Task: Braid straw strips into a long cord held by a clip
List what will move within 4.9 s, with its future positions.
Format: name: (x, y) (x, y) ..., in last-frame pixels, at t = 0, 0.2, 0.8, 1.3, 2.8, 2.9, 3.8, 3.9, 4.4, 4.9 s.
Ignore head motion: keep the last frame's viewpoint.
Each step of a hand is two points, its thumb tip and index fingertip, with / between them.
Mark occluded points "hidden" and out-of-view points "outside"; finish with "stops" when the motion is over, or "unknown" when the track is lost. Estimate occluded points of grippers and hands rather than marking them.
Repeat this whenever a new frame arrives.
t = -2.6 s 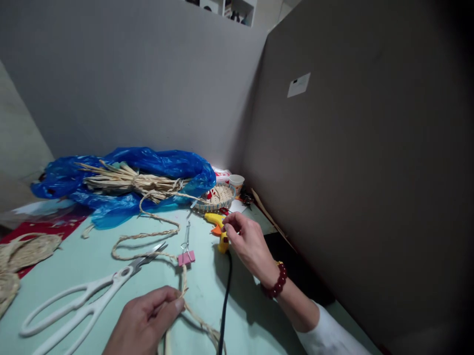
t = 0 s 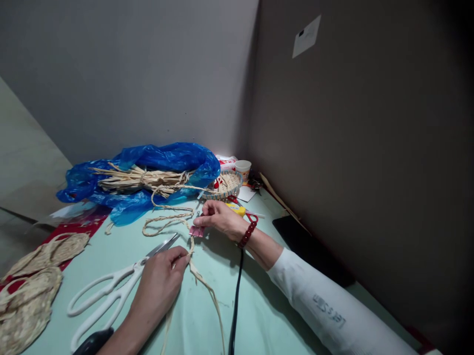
braided straw cord: (169, 218) (170, 218) (166, 219) (163, 222) (159, 228) stops
pink binder clip: (198, 231) (198, 231) (195, 227) (197, 246) stops
left hand: (189, 253)/(191, 266) (190, 251)/(192, 265) (193, 247)/(191, 259) (198, 260)/(193, 274) (195, 281)/(197, 301) (195, 280)/(195, 303) (195, 280)/(193, 305) (185, 258)/(189, 277) (202, 267)/(200, 277) (205, 276)/(192, 290)
right hand: (191, 223)/(207, 216) (191, 223)/(206, 215) (191, 218)/(199, 217) (208, 247)/(205, 256) (199, 273)/(196, 290) (201, 274)/(199, 289) (199, 277)/(194, 287) (198, 275)/(192, 291) (205, 276)/(203, 296) (214, 291)/(209, 295)

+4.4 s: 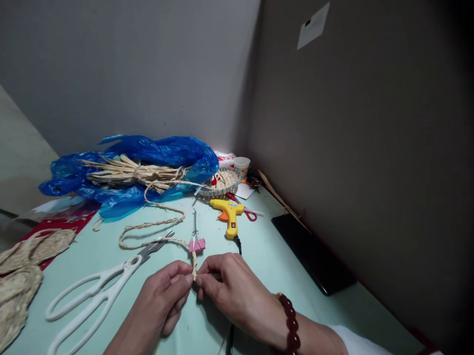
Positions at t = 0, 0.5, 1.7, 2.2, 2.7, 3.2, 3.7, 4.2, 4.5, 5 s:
left hand: (198, 266)/(195, 277) (201, 276)/(187, 291) (201, 282)/(192, 303) unknown
right hand: (202, 276)/(199, 298) (210, 292)/(205, 296) (194, 282)/(194, 290) (204, 281)/(202, 302) (197, 281)/(186, 296) (203, 283)/(196, 294) (206, 288)/(213, 300) (193, 290)/(192, 289) (196, 281)/(197, 294) (203, 283)/(196, 298)

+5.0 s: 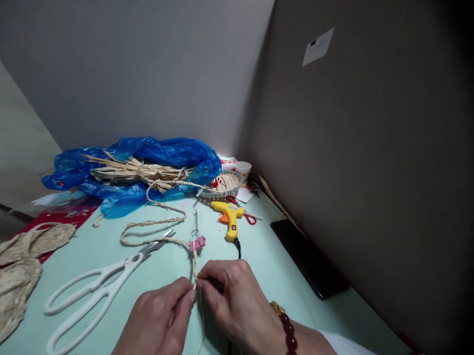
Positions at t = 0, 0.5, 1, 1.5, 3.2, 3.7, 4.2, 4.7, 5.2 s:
right hand: (204, 282)/(196, 296) (194, 284)/(195, 290) (201, 283)/(197, 279) (208, 286)/(212, 299) (201, 291)/(214, 311) (196, 290)/(189, 305) (202, 290)/(196, 288) (210, 294)/(208, 300) (194, 322)/(192, 330)

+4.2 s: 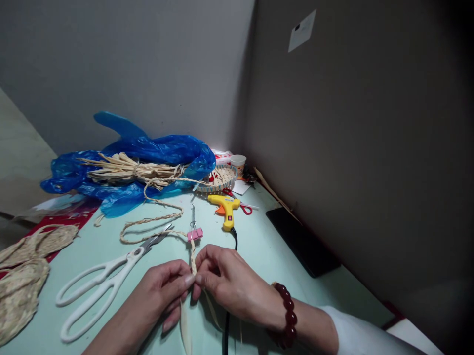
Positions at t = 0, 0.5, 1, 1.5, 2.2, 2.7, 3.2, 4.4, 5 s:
braided straw cord: (154, 219) (153, 220) (148, 220) (148, 221) (149, 219) (150, 219) (146, 219) (145, 220) (142, 221)
left hand: (202, 271)/(194, 292) (198, 277)/(188, 293) (199, 274)/(188, 294) (198, 268)/(191, 288) (195, 281)/(192, 306) (196, 288)/(193, 317) unknown
right hand: (200, 275)/(194, 274) (208, 278)/(206, 284) (192, 302)/(192, 310) (191, 287)/(201, 297) (194, 280)/(197, 287) (197, 280)/(194, 290) (183, 283)/(195, 282) (197, 282)/(202, 288) (184, 231)/(196, 239)

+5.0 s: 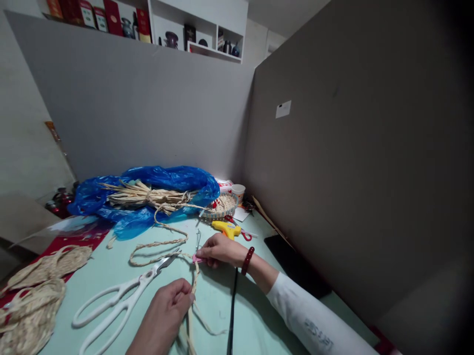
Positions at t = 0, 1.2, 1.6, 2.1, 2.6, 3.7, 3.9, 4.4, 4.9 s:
braided straw cord: (161, 244) (172, 237) (174, 234) (176, 232) (173, 229) (154, 246) (154, 247) stops
pink binder clip: (198, 258) (196, 255) (196, 252) (198, 248) (198, 246) (196, 264) (194, 266) (199, 264) (199, 264)
left hand: (198, 290)/(188, 305) (182, 283)/(176, 298) (185, 269)/(182, 279) (191, 261)/(187, 269) (196, 260)/(189, 268) (202, 282)/(190, 292) (203, 282)/(188, 292) unknown
right hand: (193, 255)/(203, 263) (193, 239)/(201, 249) (195, 238)/(199, 248) (198, 238)/(200, 244) (198, 237)/(198, 244) (198, 256)/(200, 264) (198, 257)/(199, 263) (204, 244)/(206, 240) (190, 207)/(193, 201)

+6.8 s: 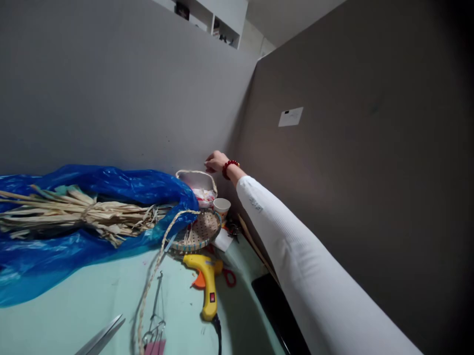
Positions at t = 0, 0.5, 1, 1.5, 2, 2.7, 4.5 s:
braided straw cord: (169, 229) (169, 231) (168, 235) (168, 240) (171, 246) stops
wide straw strip: (253, 243) (241, 218) (239, 224) outside outside outside outside
right hand: (201, 160)/(203, 159) (236, 236)/(238, 226) (226, 210)/(226, 218) outside outside outside outside

